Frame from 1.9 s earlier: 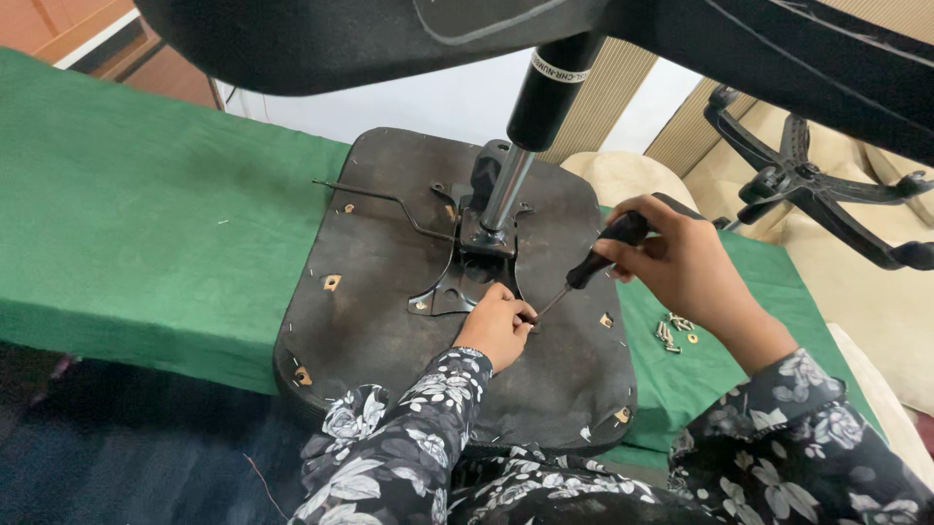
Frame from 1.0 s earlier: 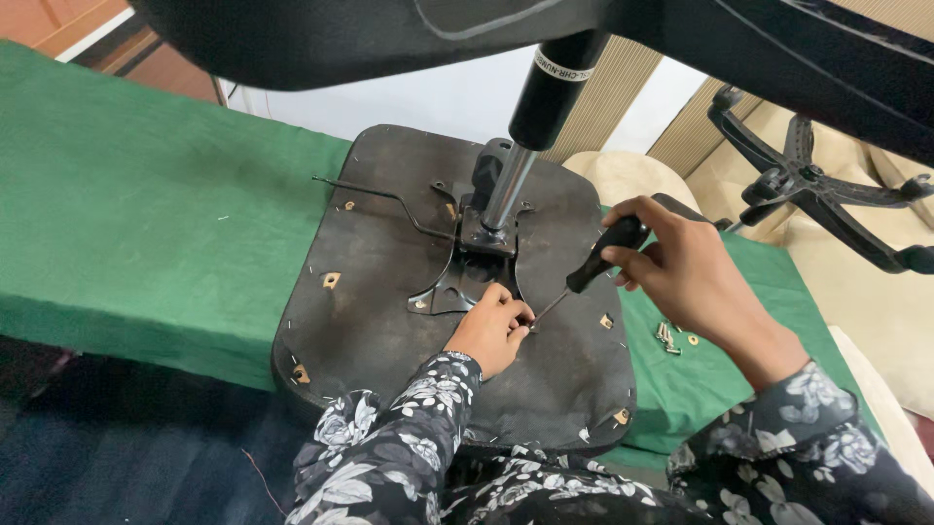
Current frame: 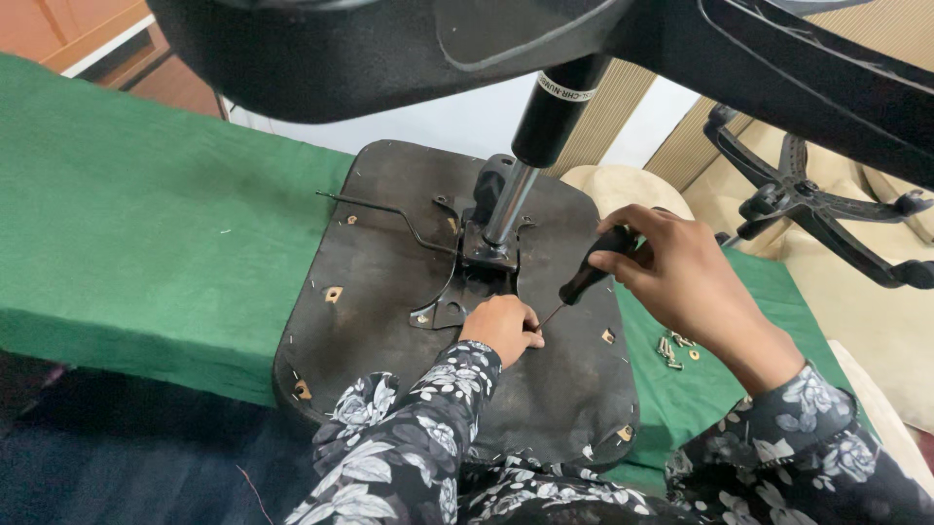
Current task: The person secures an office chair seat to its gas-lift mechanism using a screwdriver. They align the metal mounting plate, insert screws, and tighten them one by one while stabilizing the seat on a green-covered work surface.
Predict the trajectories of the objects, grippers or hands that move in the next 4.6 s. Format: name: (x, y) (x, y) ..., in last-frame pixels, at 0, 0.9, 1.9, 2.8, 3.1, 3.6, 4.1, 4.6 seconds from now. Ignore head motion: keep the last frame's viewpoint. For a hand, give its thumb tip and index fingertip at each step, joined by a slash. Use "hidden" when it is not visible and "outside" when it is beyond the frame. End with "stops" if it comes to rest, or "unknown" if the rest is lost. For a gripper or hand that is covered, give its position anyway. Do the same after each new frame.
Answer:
left hand: (539, 342)/(531, 334) (539, 336)/(528, 328) (537, 336)/(528, 326) (536, 334)/(532, 326) (536, 332)/(530, 324) (535, 334)/(528, 324) (528, 326)/(521, 321) (531, 323)/(525, 315)
right hand: (592, 262)/(605, 233) (596, 275)/(591, 230) (588, 250)/(600, 220) (597, 259)/(603, 231) (605, 259)/(618, 236) (599, 239)/(627, 230) (604, 258)/(605, 221) (582, 264)/(593, 228)

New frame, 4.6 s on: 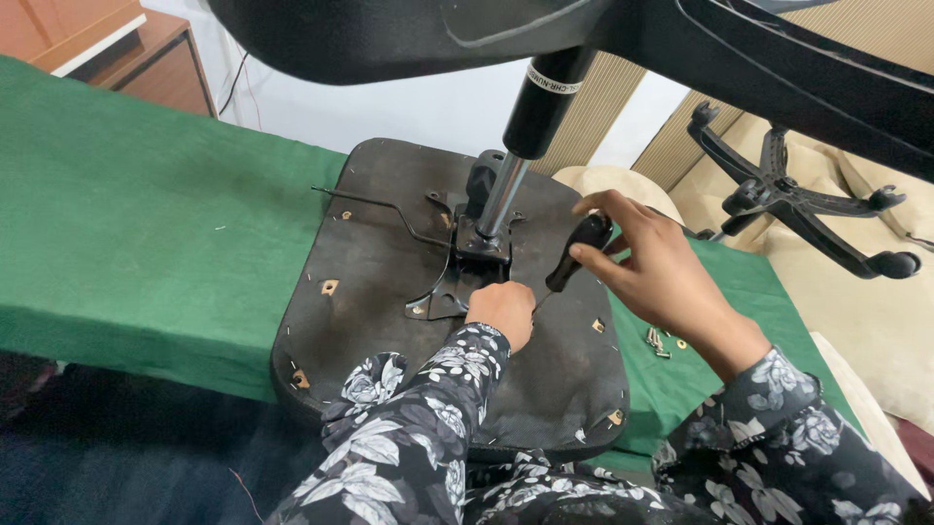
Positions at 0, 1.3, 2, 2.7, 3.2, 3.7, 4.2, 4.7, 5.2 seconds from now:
right hand: (576, 253)/(587, 219) (600, 253)/(607, 230) (613, 249)/(604, 223) (583, 237)/(599, 215) (599, 249)/(607, 219) (582, 238)/(602, 212) (587, 238)/(610, 217) (603, 246)/(597, 192) (596, 238)/(620, 221)

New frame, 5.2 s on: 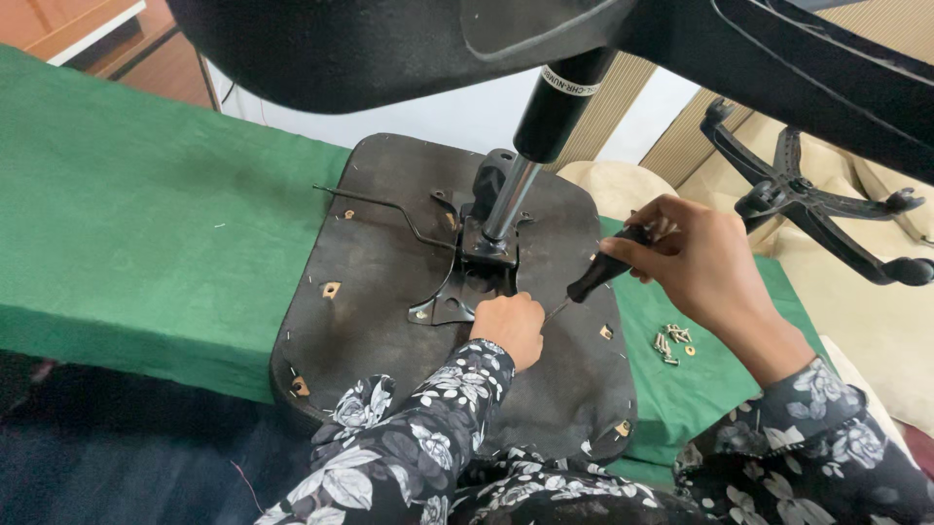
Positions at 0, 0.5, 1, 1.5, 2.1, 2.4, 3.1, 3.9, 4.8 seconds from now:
right hand: (611, 250)/(636, 232) (629, 256)/(614, 221) (617, 253)/(648, 248) (617, 267)/(604, 231) (601, 243)/(635, 236) (607, 262)/(615, 213) (609, 250)/(640, 243) (616, 250)/(638, 245) (621, 266)/(617, 229)

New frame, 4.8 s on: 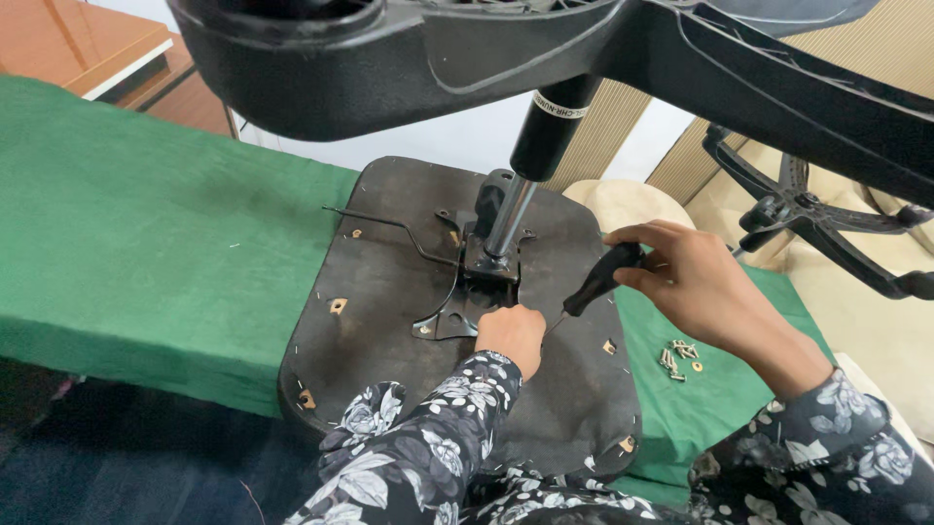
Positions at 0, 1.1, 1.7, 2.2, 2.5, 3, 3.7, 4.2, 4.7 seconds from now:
black-handled screwdriver: (591, 287) (588, 288) (587, 289) (581, 286) (586, 283) (592, 289) (587, 287) (588, 283) (572, 280)
right hand: (617, 277)/(612, 241) (620, 270)/(619, 235) (613, 267)/(619, 234) (619, 270)/(605, 236) (620, 261)/(621, 229) (608, 261)/(637, 256) (632, 270)/(616, 236) (608, 264)/(639, 248) (602, 265)/(584, 221)

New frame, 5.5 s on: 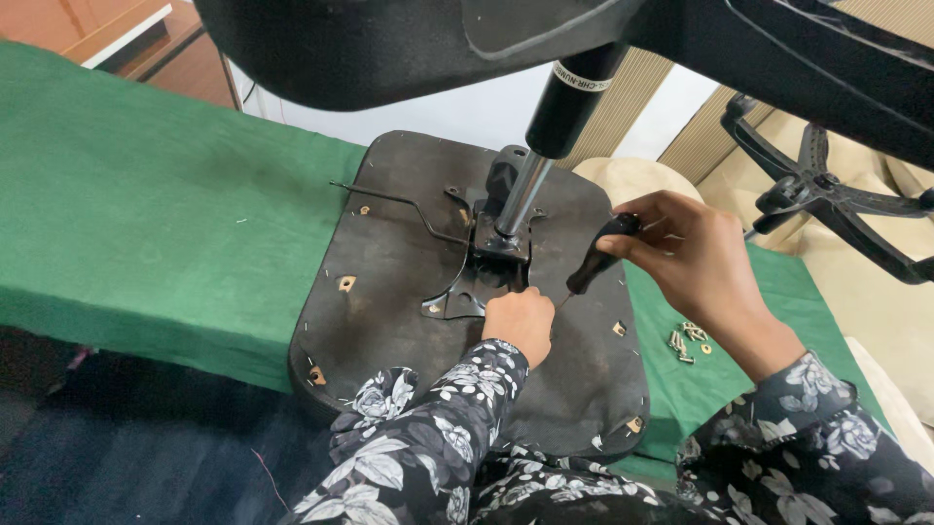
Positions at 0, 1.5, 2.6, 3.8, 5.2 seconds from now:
black-handled screwdriver: (591, 267) (596, 267) (598, 267) (602, 264) (776, 334)
left hand: (541, 326)/(538, 320) (541, 327)/(544, 322) (539, 325)/(540, 318) (538, 322)/(541, 317) (656, 408)/(623, 340)
right hand: (610, 245)/(624, 217) (612, 253)/(620, 208) (616, 248)/(642, 223) (613, 235)/(648, 227) (791, 324)/(789, 310)

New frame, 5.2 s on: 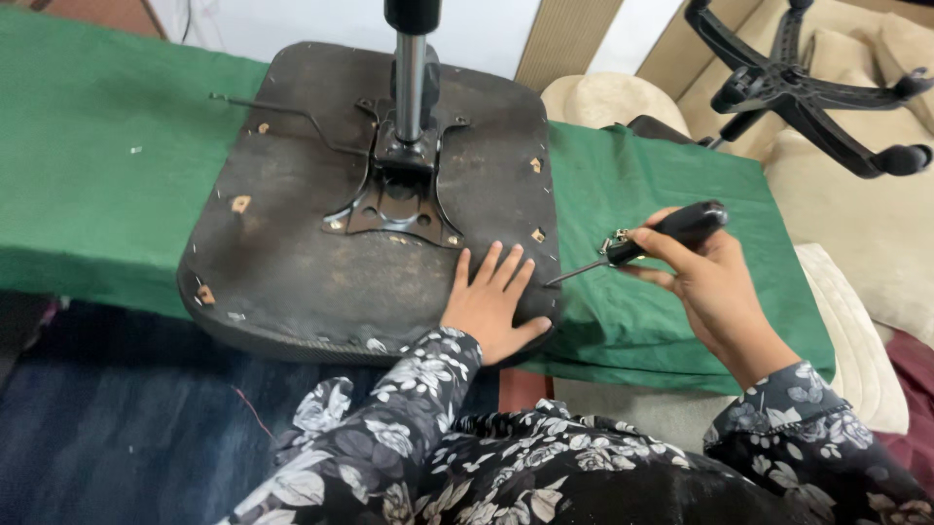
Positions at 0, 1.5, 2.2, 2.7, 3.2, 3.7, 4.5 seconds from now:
black-handled screwdriver: (639, 245) (640, 272) (656, 304) (614, 322) (602, 320) (598, 322) (594, 320)
silver screw: hidden hidden (593, 295) (551, 327) (547, 330) hidden hidden
left hand: (544, 322)/(526, 261) (535, 315)/(540, 285) (547, 311)/(545, 292) (533, 339)/(546, 319) (535, 339)/(538, 326) (553, 345)/(541, 332) (552, 344)/(540, 335)
right hand: (651, 234)/(654, 223) (625, 293)/(629, 284) (616, 282)/(607, 286) (568, 310)/(559, 313) (554, 324)/(553, 322) (557, 330)/(556, 330) (555, 332)/(557, 331)

